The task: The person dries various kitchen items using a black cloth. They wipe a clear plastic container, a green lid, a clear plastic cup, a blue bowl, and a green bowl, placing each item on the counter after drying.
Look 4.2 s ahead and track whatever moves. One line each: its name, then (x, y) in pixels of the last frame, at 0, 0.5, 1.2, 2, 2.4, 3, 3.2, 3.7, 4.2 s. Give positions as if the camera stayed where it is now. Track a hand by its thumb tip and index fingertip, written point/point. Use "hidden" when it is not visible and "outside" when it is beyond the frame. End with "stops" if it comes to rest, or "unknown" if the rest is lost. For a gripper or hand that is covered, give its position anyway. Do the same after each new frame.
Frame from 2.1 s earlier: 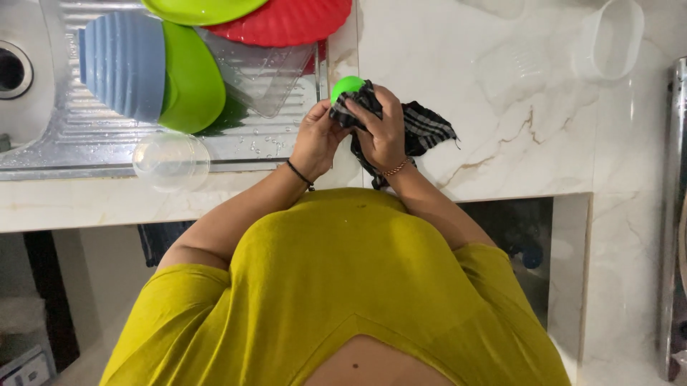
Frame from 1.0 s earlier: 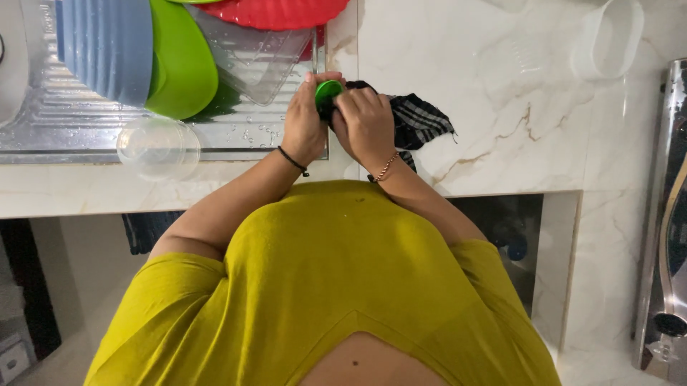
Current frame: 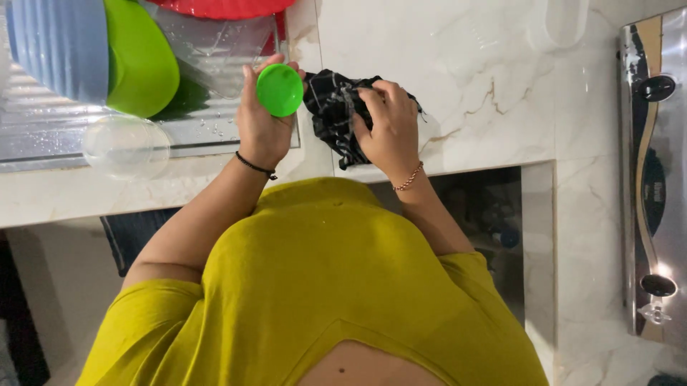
small green lid: (279, 90) (317, 113) (399, 69) (317, 118) stops
black checked cloth: (341, 114) (337, 107) (289, 118) (248, 163) (242, 153) (265, 154) (262, 155) (312, 143) (306, 144)
clear plastic cup: (129, 149) (129, 149) (129, 149) (129, 149) outside outside outside (70, 174) (63, 147)
left hand: (243, 68)/(280, 58) (299, 86)/(335, 85) (303, 156)/(302, 153) (85, 173)/outside (91, 177)/outside outside (0, 219)/outside (97, 154)/(134, 120) (142, 146)/(102, 100)
right hand: (358, 118)/(358, 95) (332, 134)/(323, 121) (425, 77)/(422, 73) (270, 168)/(262, 158) (236, 185)/(230, 175) (247, 168)/(244, 154) (293, 138)/(295, 131) (321, 164)/(341, 140) (334, 124)/(343, 116)

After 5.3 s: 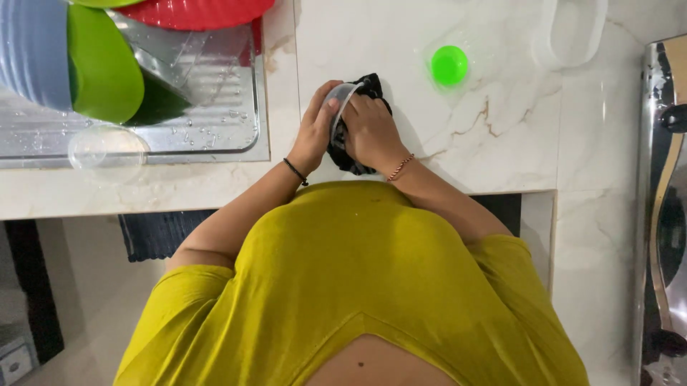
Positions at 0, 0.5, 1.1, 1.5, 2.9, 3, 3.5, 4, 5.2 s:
clear plastic cup: (343, 109) (345, 112) (343, 116) (340, 115) (346, 123) (347, 121) (347, 128) (348, 126) (344, 118)
left hand: (334, 99)/(342, 85) (329, 100)/(343, 84) (332, 109)/(339, 88) (328, 107)/(333, 84) (337, 134)/(348, 122) (340, 130)/(348, 125) (339, 131)/(347, 121) (343, 130)/(351, 122) (331, 112)/(337, 115)
right hand: (346, 128)/(340, 105) (343, 129)/(333, 107) (346, 127)/(337, 102) (335, 144)/(334, 104) (343, 129)/(343, 93) (358, 107)/(357, 79) (340, 136)/(346, 115) (343, 120)/(353, 100) (353, 102)/(358, 82)

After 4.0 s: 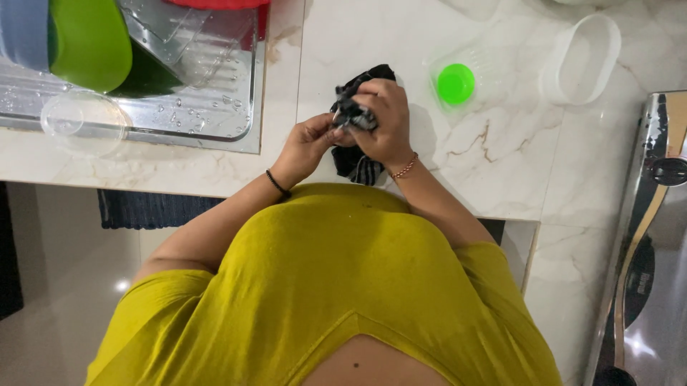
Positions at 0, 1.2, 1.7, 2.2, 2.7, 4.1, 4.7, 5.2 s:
black checked cloth: (359, 120) (364, 122) (364, 125) (366, 122) (365, 123) (358, 128) (365, 127) (357, 137)
clear plastic cup: (346, 129) (342, 120) (350, 119) (345, 105) (334, 79) (338, 105) (337, 106) (343, 97)
left hand: (340, 132)/(349, 125) (329, 112)/(336, 116) (340, 124)/(341, 122) (326, 103)/(330, 111) (299, 84)/(307, 88) (307, 84)/(328, 67) (341, 92)/(341, 71) (347, 100)/(349, 70)
right hand: (342, 123)/(354, 105) (354, 106)/(360, 86) (372, 106)/(379, 93) (355, 107)/(369, 73) (347, 122)/(353, 91) (361, 111)/(371, 90) (349, 99)/(345, 90) (336, 123)/(337, 114)

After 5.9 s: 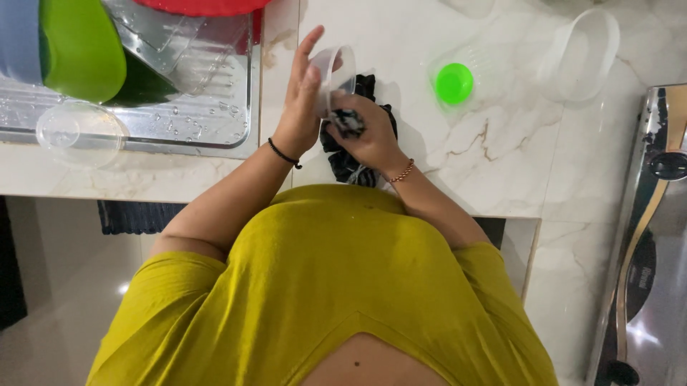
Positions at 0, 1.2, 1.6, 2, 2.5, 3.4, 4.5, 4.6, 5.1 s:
black checked cloth: (356, 131) (354, 125) (357, 125) (358, 123) (358, 117) (347, 158) (353, 162) (359, 160) (405, 135)
clear plastic cup: (335, 81) (340, 101) (337, 93) (339, 94) (330, 96) (375, 66) (415, 69) stops
clear plastic cup: (81, 134) (81, 134) (81, 134) (81, 134) (81, 134) (81, 134) (81, 134) (43, 174) (46, 139)
left hand: (319, 66)/(323, 35) (325, 81)/(340, 82) (315, 81)/(331, 82) (311, 78)/(329, 80) (311, 74)/(326, 70) (356, 85)/(365, 79) (159, 158)/(73, 116) (162, 158)/(79, 115) (72, 119)/(126, 91)
right hand: (329, 131)/(332, 105) (351, 100)/(363, 67) (350, 95)/(354, 71) (356, 95)/(361, 62) (319, 135)/(322, 99) (328, 165)/(316, 138) (344, 148)/(351, 153) (353, 143)/(357, 147) (424, 111)/(424, 104)

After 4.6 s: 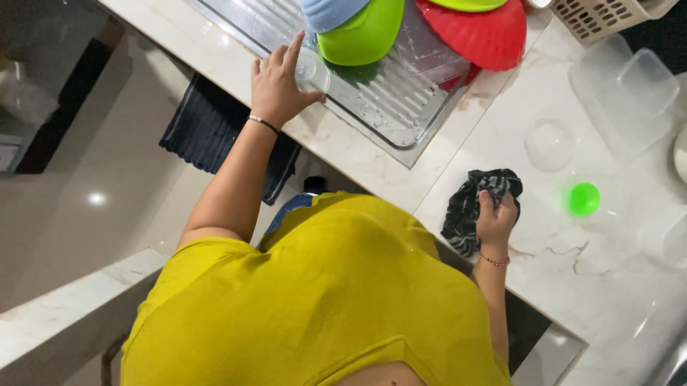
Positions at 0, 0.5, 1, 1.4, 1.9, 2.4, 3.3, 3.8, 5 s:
black checked cloth: (478, 207) (532, 213) (552, 228) (529, 202) (514, 219) (520, 221) (503, 220) (484, 209) (502, 213)
clear plastic cup: (307, 72) (369, 62) (491, 107) (492, 157) (501, 166) (506, 171) (521, 179) (510, 176) (525, 193)
left hand: (325, 102)/(300, 31) (325, 38)/(359, 39) (447, 62)/(466, 79) (476, 115)/(475, 134) (483, 123)/(488, 131) (488, 138)/(498, 134) (495, 143)/(507, 138) (488, 139)/(499, 135) (476, 162)/(473, 162)
right hand: (485, 191)/(483, 195) (568, 205)/(569, 199) (599, 241)/(626, 255) (514, 182)/(547, 193) (479, 163)/(499, 147) (490, 161)/(507, 148) (474, 186)/(480, 178) (468, 174)/(477, 167) (559, 220)/(557, 209)

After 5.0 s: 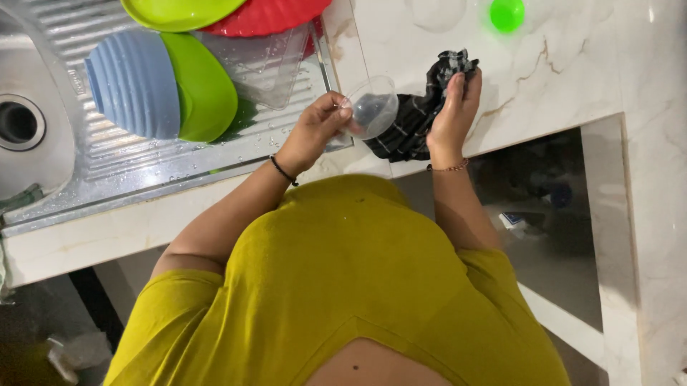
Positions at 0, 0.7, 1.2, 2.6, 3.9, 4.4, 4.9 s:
black checked cloth: (421, 116) (399, 127) (399, 130) (399, 129) (409, 123) (402, 125) (407, 119)
clear plastic cup: (369, 107) (367, 114) (367, 118) (371, 113) (358, 114) (366, 113) (350, 107)
left hand: (347, 111)/(348, 112) (353, 120)/(357, 124) (352, 126)/(355, 131) (347, 120)/(352, 128) (345, 118)/(351, 125) (353, 121)/(358, 129) (335, 101)/(343, 106)
right hand: (461, 74)/(457, 65) (378, 97)/(376, 71) (384, 88)/(374, 72) (396, 85)/(387, 93) (363, 101)/(356, 78) (373, 93)/(371, 80) (350, 116)/(355, 77)

